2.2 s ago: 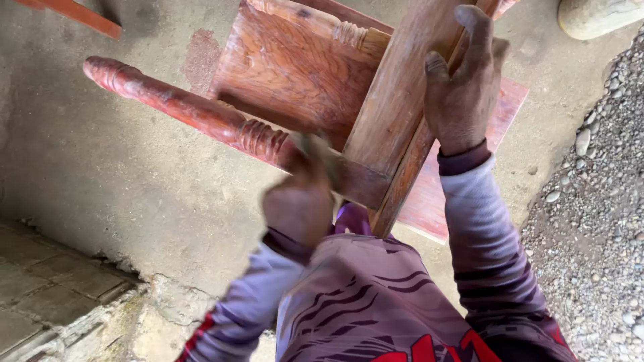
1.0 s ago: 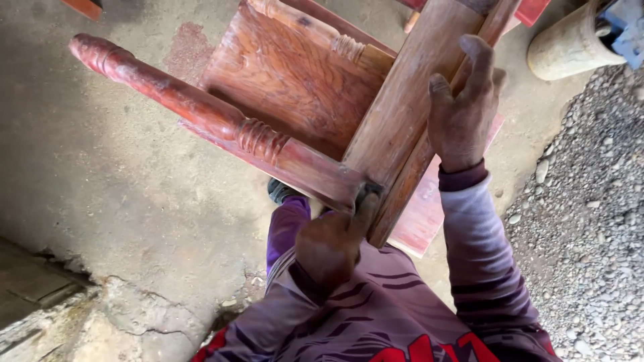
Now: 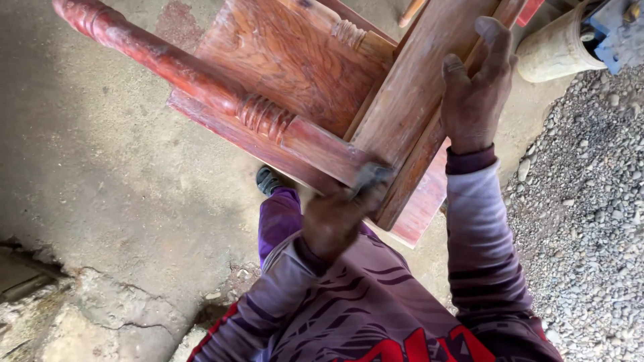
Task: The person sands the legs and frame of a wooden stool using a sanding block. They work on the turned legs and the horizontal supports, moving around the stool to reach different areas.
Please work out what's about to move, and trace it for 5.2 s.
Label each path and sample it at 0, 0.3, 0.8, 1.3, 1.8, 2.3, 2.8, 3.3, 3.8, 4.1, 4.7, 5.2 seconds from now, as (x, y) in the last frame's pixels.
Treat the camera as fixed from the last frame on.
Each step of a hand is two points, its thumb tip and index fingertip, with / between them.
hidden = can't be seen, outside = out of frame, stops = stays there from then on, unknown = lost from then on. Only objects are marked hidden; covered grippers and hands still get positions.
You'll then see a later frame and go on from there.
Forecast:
folded gray sandpaper: (372, 178) (374, 180) (372, 172) (368, 167) (367, 164) (328, 137) (303, 112) (291, 107) (270, 99) (302, 114) (332, 136) (316, 117)
left hand: (353, 206)/(379, 189) (356, 206)/(381, 187) (364, 201)/(381, 181) (361, 199)/(377, 177) (357, 196)/(377, 174) (332, 168)/(343, 158) (309, 154)/(320, 122) (301, 149)/(309, 126) (287, 121)/(285, 101) (305, 151)/(315, 133) (323, 156)/(329, 124) (308, 121)/(306, 105)
right hand: (453, 62)/(478, 31) (456, 61)/(482, 27) (455, 64)/(479, 28) (456, 62)/(480, 27) (456, 62)/(483, 23) (462, 65)/(486, 21) (468, 62)/(490, 17) (466, 67)/(487, 21) (465, 64)/(485, 23) (469, 60)/(488, 21) (359, 206)/(358, 185) (346, 189)/(371, 132)

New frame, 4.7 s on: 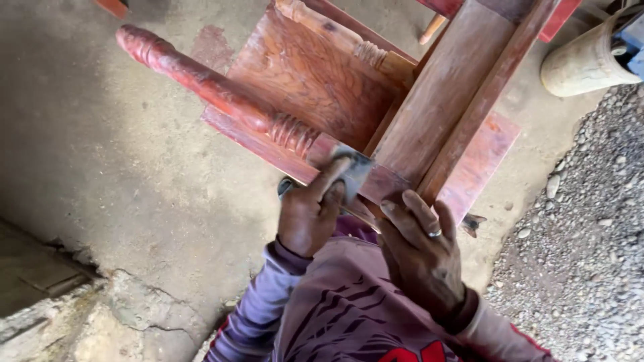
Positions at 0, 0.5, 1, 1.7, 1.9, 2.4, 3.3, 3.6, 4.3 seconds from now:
folded gray sandpaper: (351, 171) (335, 152) (341, 153) (336, 146) (319, 107) (365, 110) (361, 124) (359, 126) (353, 123)
left hand: (344, 189)/(348, 160) (328, 157)/(326, 142) (349, 142)/(342, 130) (330, 156)/(345, 125) (303, 114)/(331, 83) (358, 126)/(363, 103) (359, 110)/(373, 108) (358, 113)/(375, 111) (354, 114)/(355, 114)
right hand: (380, 236)/(378, 216) (367, 219)/(388, 165) (378, 199)/(382, 155) (367, 172)/(392, 140) (355, 160)/(395, 134) (365, 143)/(409, 115) (388, 147)/(408, 122) (386, 152)/(408, 124) (376, 164)/(399, 126)

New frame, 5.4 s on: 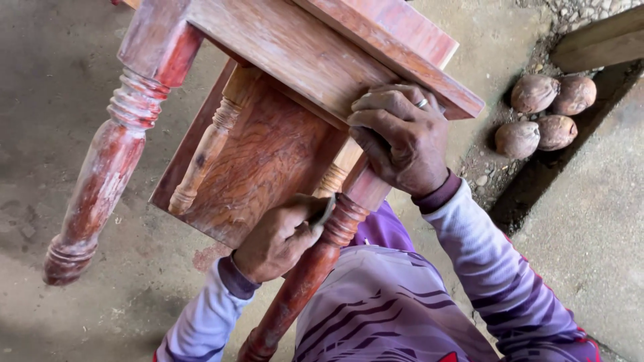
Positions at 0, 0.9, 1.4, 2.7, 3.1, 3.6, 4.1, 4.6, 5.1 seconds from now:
folded gray sandpaper: (325, 211) (320, 202) (318, 224) (316, 185) (316, 188) (304, 169) (308, 174) (272, 203) (261, 264)
left hand: (319, 229)/(332, 206) (321, 218)/(327, 210) (321, 224)/(336, 221) (312, 196)/(305, 184) (312, 194)/(319, 183) (280, 187)/(311, 176) (301, 183)/(308, 180) (273, 213)/(281, 204) (271, 275)/(272, 257)
right hand: (352, 132)/(354, 120) (343, 208)/(339, 178) (348, 209)/(333, 203) (334, 184)/(342, 161) (314, 150)/(328, 128) (307, 140)/(325, 121) (313, 132)/(323, 122) (331, 218)/(343, 156) (358, 165)/(335, 132)

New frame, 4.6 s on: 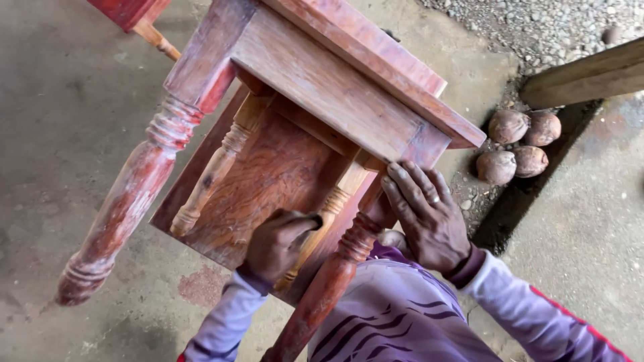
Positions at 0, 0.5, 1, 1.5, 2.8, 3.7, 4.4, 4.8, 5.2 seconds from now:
folded gray sandpaper: (310, 221) (315, 280) (344, 287) (374, 229) (398, 234) (392, 228) (380, 227) (360, 216) (372, 223)
left hand: (312, 231)/(320, 222) (323, 289)/(326, 272) (353, 300)/(355, 284) (370, 238)/(379, 227) (397, 239)/(384, 225) (391, 234)/(396, 199) (362, 289)/(339, 247) (361, 289)/(337, 244) (360, 285)/(337, 240)
right hand: (379, 233)/(386, 176) (400, 183)/(381, 155) (355, 128)/(333, 115) (391, 169)/(383, 152) (390, 174)/(390, 150) (405, 232)/(412, 214) (393, 234)/(392, 225) (386, 229)/(381, 224) (388, 226)/(388, 228)

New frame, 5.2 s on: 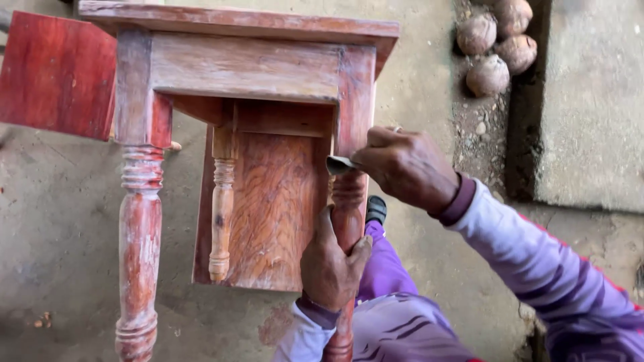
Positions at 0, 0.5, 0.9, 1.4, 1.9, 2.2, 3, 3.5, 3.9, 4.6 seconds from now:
folded gray sandpaper: (341, 165) (342, 163) (376, 166) (360, 179) (363, 171) (373, 183) (333, 177) (337, 169) (379, 175) (374, 178)
left hand: (368, 234)/(329, 201) (366, 235)/(327, 201) (366, 238)/(328, 206) (367, 246)/(329, 211) (359, 250)/(323, 219) (363, 250)/(327, 217) (360, 250)/(325, 214) (361, 241)/(325, 206) (370, 247)/(332, 213) (366, 250)/(332, 218)
right hand: (357, 160)/(361, 163) (359, 159)/(363, 165) (382, 176)/(382, 171) (369, 177)/(371, 171) (362, 178)/(365, 168) (370, 183)/(371, 177) (358, 183)/(362, 181) (361, 178)/(361, 173) (368, 177)/(371, 172) (364, 178)/(373, 179)

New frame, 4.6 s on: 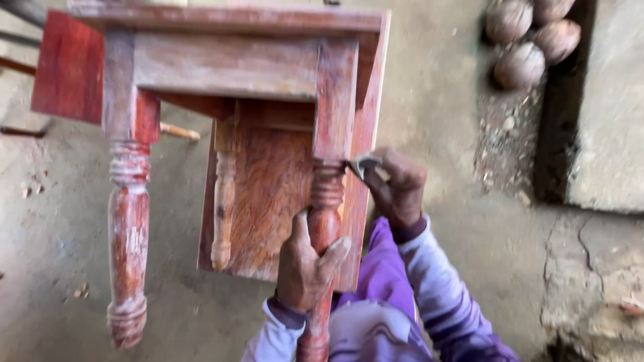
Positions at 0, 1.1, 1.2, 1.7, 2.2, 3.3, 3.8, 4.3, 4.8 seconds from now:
folded gray sandpaper: (364, 166) (361, 116) (365, 93) (361, 177) (320, 159) (309, 163) (306, 160) (326, 167) (334, 162)
left hand: (347, 238)/(318, 206) (342, 241)/(318, 210) (340, 245)/(316, 213) (351, 246)/(328, 216) (355, 234)/(326, 200) (352, 243)/(331, 203) (311, 175)/(280, 143) (320, 170)/(315, 154) (328, 167)/(328, 152)
right hand: (354, 167)/(364, 168) (354, 135)/(354, 142) (356, 113)/(358, 123) (369, 183)/(372, 173) (334, 159)/(331, 153) (314, 152)/(313, 152) (311, 154)/(305, 139) (313, 224)/(344, 179) (330, 216)/(366, 168)

